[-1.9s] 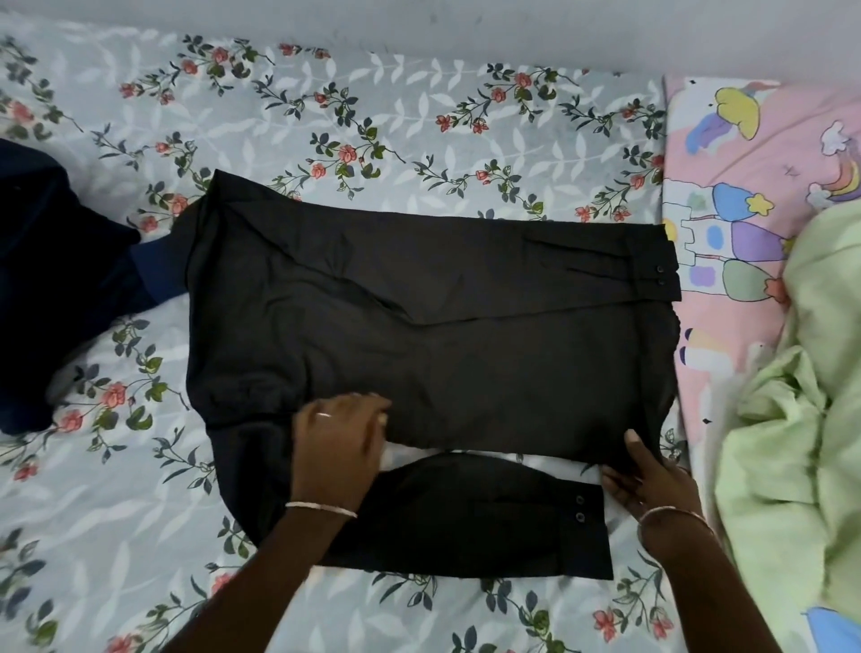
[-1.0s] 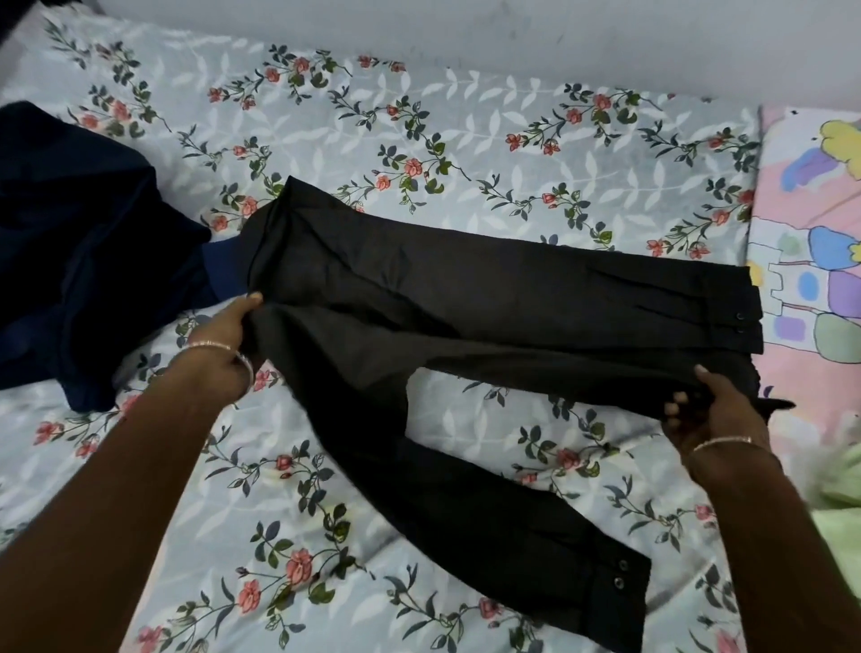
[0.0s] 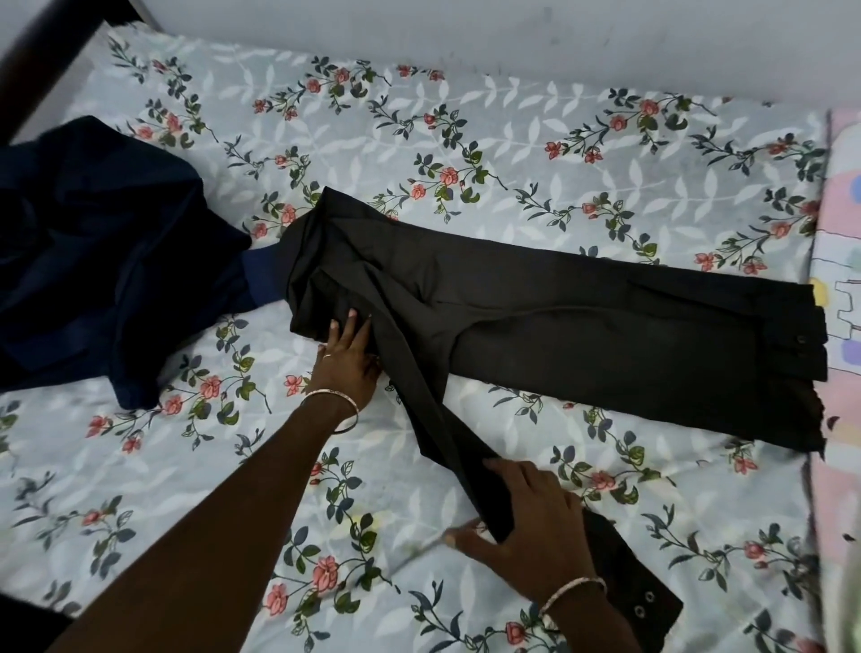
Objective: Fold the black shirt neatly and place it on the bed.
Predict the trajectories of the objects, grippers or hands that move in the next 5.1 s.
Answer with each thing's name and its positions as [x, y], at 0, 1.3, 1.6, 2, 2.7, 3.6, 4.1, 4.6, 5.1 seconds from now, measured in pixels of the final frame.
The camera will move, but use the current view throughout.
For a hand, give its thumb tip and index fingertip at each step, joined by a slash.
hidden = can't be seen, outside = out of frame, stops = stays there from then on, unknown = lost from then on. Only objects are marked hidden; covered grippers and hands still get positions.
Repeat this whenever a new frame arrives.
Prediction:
black button-up shirt: [518, 350] [528, 343] [532, 342] [542, 323] [543, 324] [508, 324] [487, 312] [496, 305] [506, 308]
left hand: [375, 361]/[366, 315] [364, 284]/[390, 285] [399, 283]/[415, 286] [391, 282]/[413, 277] [421, 309]/[423, 303] [373, 280]/[381, 285] [338, 284]/[357, 294] [348, 288]/[363, 318] [497, 356]/[514, 315]
right hand: [454, 531]/[484, 476] [624, 458]/[634, 460] [567, 453]/[592, 455] [749, 389]/[757, 373] [752, 355]/[789, 349] [475, 240]/[479, 256] [442, 243]/[450, 248] [485, 244]/[502, 258] [503, 252]/[520, 254]

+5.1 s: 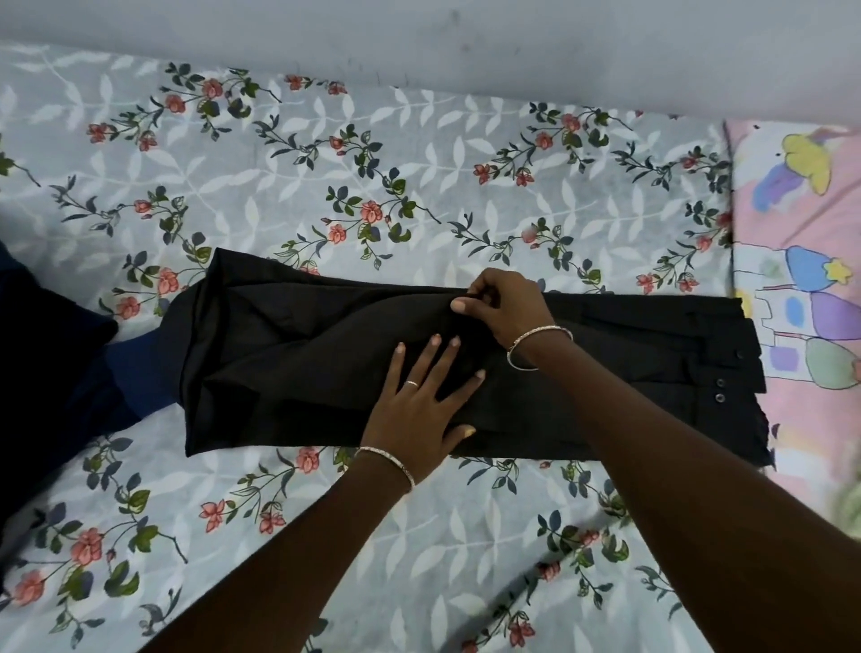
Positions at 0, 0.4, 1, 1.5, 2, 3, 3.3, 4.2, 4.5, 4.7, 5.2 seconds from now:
black button-up shirt: [464, 366] [450, 363] [433, 360] [414, 357] [406, 358] [421, 350] [450, 347] [428, 337] [412, 337] [403, 338] [403, 345]
left hand: [462, 422]/[473, 371] [463, 425]/[477, 388] [493, 434]/[500, 400] [517, 444]/[527, 400] [513, 410]/[499, 357] [513, 408]/[498, 355] [544, 412]/[530, 363] [147, 376]/[233, 363] [186, 406]/[184, 403] [211, 408]/[169, 422] [227, 381]/[225, 376]
right hand: [452, 303]/[471, 302] [458, 307]/[485, 303] [510, 321]/[537, 328] [607, 318]/[621, 331] [681, 343]/[701, 350] [763, 347]/[736, 341] [817, 318]/[780, 305] [217, 311]/[242, 294] [206, 341]/[210, 329] [340, 314]/[343, 299] [236, 483]/[231, 348]

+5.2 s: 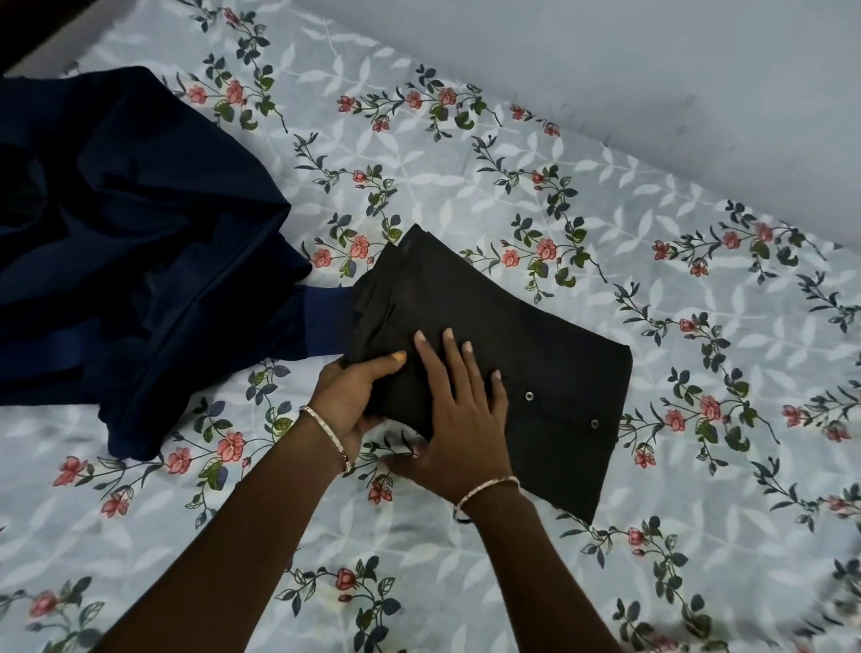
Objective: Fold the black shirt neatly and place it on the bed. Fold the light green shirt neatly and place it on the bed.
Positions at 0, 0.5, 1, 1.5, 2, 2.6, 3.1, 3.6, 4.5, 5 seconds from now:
black button-up shirt: [491, 370] [476, 324] [517, 251] [476, 256] [478, 262] [480, 264] [492, 286] stops
left hand: [405, 359]/[397, 352] [369, 311]/[417, 328] [431, 279]/[436, 253] [421, 281]/[409, 262] [425, 298]/[407, 260] [466, 400]/[458, 351] [687, 556]/[691, 544] outside outside unknown
right hand: [379, 449]/[425, 333] [491, 357]/[490, 328] [563, 174]/[536, 146] [516, 273]/[545, 261] [560, 318]/[571, 319] [560, 387]/[570, 359] [793, 558]/[768, 544] outside outside unknown

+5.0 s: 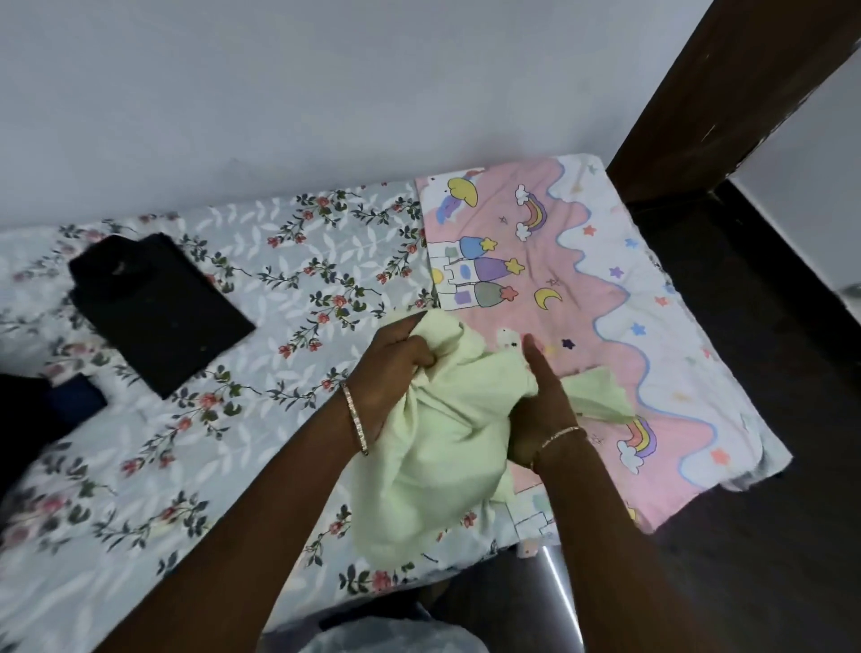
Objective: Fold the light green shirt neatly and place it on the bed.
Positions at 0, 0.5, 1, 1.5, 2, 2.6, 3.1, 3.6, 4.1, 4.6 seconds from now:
light green shirt: [451, 424] [422, 406] [409, 325] [373, 287] [361, 244] [311, 312] [380, 307] [489, 268] [557, 290] [608, 291]
left hand: [433, 360]/[460, 334] [295, 334]/[297, 366] [178, 111]/[152, 77] outside outside unknown
right hand: [515, 341]/[471, 365] [462, 248]/[441, 245] unknown

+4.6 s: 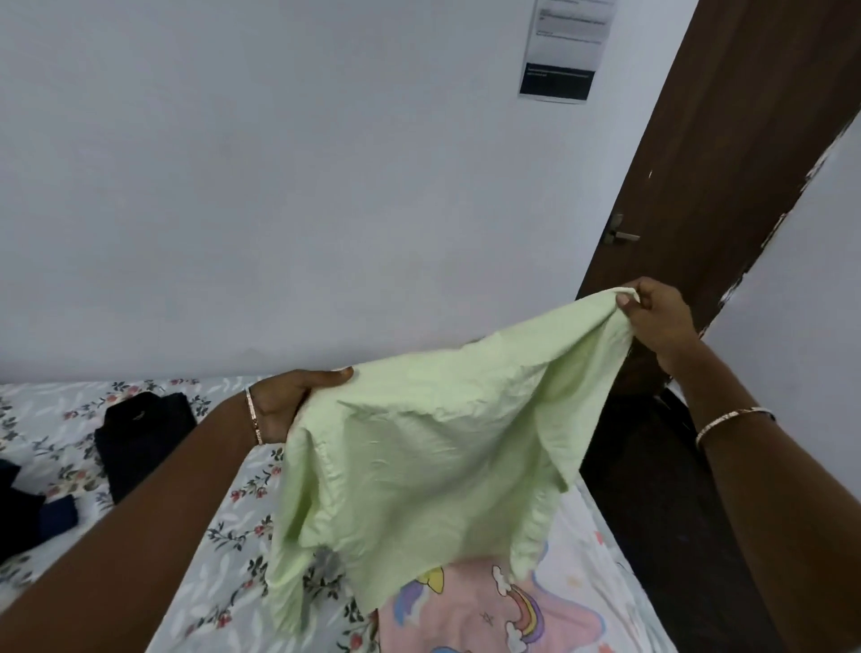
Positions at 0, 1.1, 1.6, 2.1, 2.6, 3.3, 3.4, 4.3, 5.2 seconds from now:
light green shirt: [444, 458] [476, 428] [350, 466] [334, 455] [345, 472] [341, 482] [336, 481] [350, 495] [357, 500]
left hand: [357, 385]/[372, 395] [352, 381]/[351, 386] [244, 426]/[242, 430] [215, 451]/[215, 452] [222, 486]/[223, 494] [223, 528]/[216, 536] [213, 533]/[207, 542] [306, 602]/[322, 582] [265, 585]/[261, 571]
right hand: [619, 297]/[612, 298] [535, 242]/[534, 235] [371, 334]/[370, 329] [310, 352]/[315, 338] [274, 523]/[292, 498] [281, 560]/[305, 534] [268, 579]/[283, 551] [397, 616]/[403, 632] [417, 634]/outside

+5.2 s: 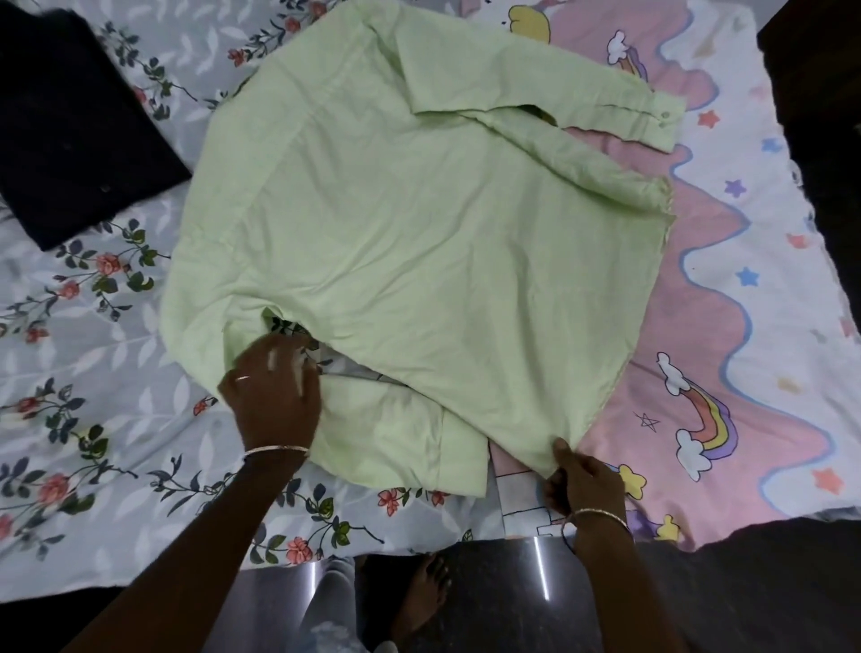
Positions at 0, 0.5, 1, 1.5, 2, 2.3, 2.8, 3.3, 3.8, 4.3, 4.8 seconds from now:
light green shirt: [437, 242] [424, 244] [436, 198] [457, 186] [455, 193] [453, 189] [443, 176] [445, 183] [451, 188] [460, 191] [461, 191]
left hand: [303, 363]/[292, 343] [209, 309]/[225, 311] [203, 188]/[195, 184] [308, 60]/[313, 85] [220, 168]/[223, 137] [211, 160]/[211, 165] [240, 177]/[238, 167] [358, 244]/[335, 252] [462, 251]/[436, 205] [517, 349]/[530, 299] [508, 339]/[537, 304]
right hand: [551, 442]/[555, 471] [518, 427]/[522, 441] [580, 366]/[588, 388] [609, 250]/[591, 266] [420, 282]/[422, 278] [363, 236]/[392, 233] [440, 255]/[437, 265] [580, 337]/[621, 355] [646, 345]/[632, 349] [628, 340]/[633, 347] [612, 359]/[620, 367]

